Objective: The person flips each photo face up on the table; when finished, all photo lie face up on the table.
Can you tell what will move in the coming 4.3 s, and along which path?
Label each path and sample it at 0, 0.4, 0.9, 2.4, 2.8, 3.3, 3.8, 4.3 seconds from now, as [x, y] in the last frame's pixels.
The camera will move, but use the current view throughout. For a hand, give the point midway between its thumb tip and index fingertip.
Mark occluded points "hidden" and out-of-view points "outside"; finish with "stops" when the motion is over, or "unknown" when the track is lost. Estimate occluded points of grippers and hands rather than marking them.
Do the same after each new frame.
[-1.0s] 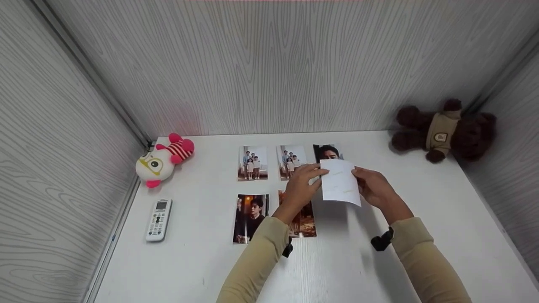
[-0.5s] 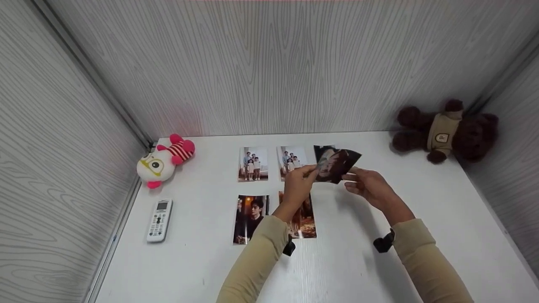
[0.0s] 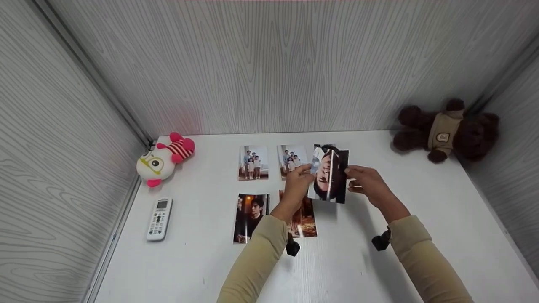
close-up portrait photo of a man: [329, 175] [333, 181] [336, 172] [330, 168] [323, 171] [329, 176] [340, 194] [344, 207]
left hand: [311, 165] [316, 171] [319, 174] [315, 168] [307, 165] [312, 169] [324, 184] [326, 192]
right hand: [341, 165] [338, 165] [342, 160] [343, 163] [337, 169] [336, 174] [344, 184] [348, 196]

